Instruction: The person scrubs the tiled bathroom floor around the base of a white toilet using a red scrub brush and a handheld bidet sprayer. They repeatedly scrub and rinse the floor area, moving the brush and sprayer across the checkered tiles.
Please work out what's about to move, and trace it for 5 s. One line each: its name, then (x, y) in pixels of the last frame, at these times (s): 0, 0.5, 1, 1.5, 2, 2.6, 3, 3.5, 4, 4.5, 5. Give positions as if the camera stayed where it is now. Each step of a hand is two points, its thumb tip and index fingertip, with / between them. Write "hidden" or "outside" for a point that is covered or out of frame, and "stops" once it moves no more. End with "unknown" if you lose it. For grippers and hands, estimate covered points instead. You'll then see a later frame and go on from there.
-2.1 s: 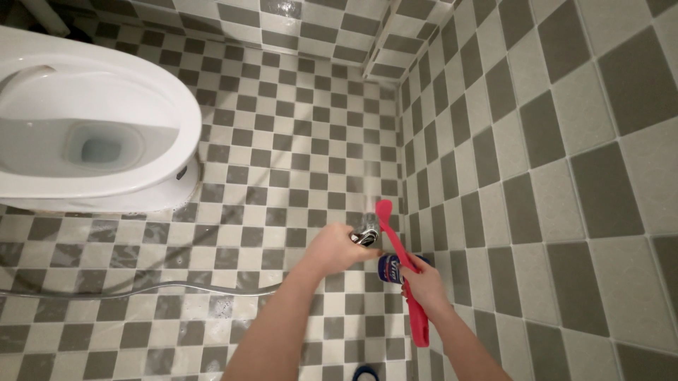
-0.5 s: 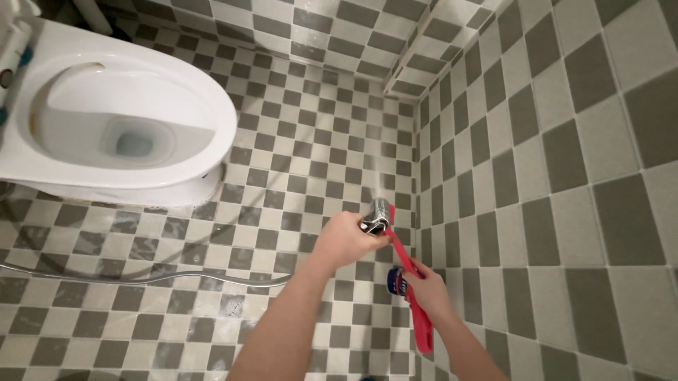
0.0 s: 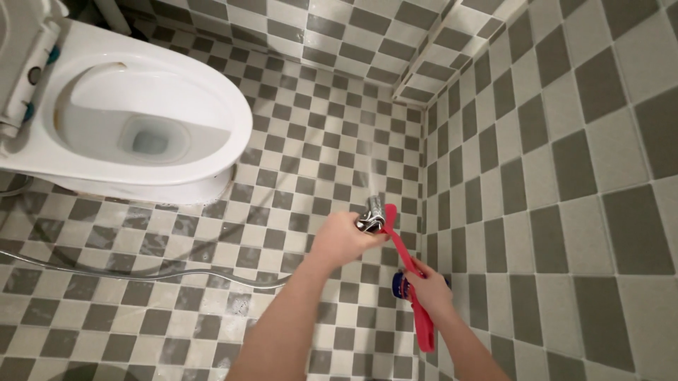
red scrub brush: (411, 269) (406, 266) (404, 265) (404, 267) (402, 270) (398, 276) (396, 280) (397, 281) (394, 267) (412, 214) (421, 136)
chrome handheld bidet sprayer: (371, 218) (353, 215) (331, 212) (316, 210) (301, 206) (292, 204) (288, 202) (292, 201) (295, 200) (314, 168) (326, 123)
left hand: (389, 238)/(367, 244) (370, 234)/(358, 240) (348, 227)/(332, 242) (338, 230)/(322, 235) (322, 224)/(303, 230) (315, 222)/(297, 230) (312, 220)/(289, 229) (315, 223)/(295, 231) (317, 221)/(299, 227) (330, 180)/(314, 185) (343, 127)/(330, 146)
right hand: (408, 270)/(412, 260) (404, 271)/(407, 258) (400, 269)/(404, 257) (396, 274)/(403, 260) (394, 275)/(402, 263) (392, 281)/(400, 268) (386, 284)/(397, 272) (385, 282)/(398, 273) (385, 271)/(394, 260) (409, 218)/(411, 210) (420, 139)/(416, 132)

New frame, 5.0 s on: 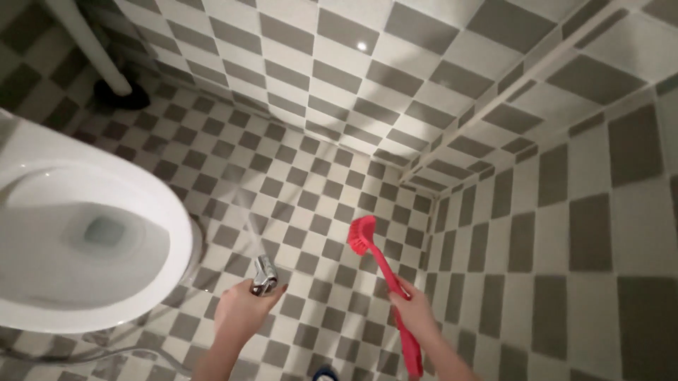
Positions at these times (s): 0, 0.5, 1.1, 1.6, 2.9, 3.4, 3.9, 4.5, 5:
red scrub brush: (394, 286) (379, 233) (357, 174) (333, 148) (298, 132) (294, 125) (280, 124) (253, 113) (257, 117)
chrome handheld bidet sprayer: (264, 277) (267, 234) (258, 196) (256, 178) (233, 155) (228, 151) (222, 145) (215, 141) (219, 147)
left hand: (283, 287)/(263, 308) (287, 244)/(272, 253) (276, 200)/(262, 218) (275, 174)/(265, 196) (252, 147)/(250, 168) (247, 142)/(245, 165) (240, 134)/(239, 159) (234, 132)/(234, 156) (240, 134)/(239, 161)
right hand: (391, 294)/(391, 276) (374, 236)/(372, 222) (358, 181)/(354, 167) (336, 153)/(333, 146) (303, 133)/(294, 129) (293, 127)/(289, 122) (283, 128)/(275, 124) (255, 115)/(247, 109) (260, 120)/(254, 118)

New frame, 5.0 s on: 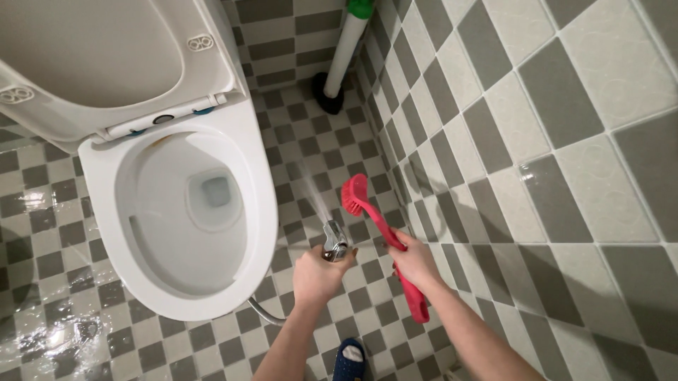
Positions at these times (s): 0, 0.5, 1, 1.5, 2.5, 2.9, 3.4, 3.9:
red scrub brush: (391, 239) (391, 240) (391, 243) (395, 245) (373, 208) stops
right hand: (390, 249)/(388, 234) (390, 251)/(390, 236) (388, 253)/(389, 239) (390, 256)/(391, 241) (371, 212)/(374, 202) (368, 213)/(371, 204) stops

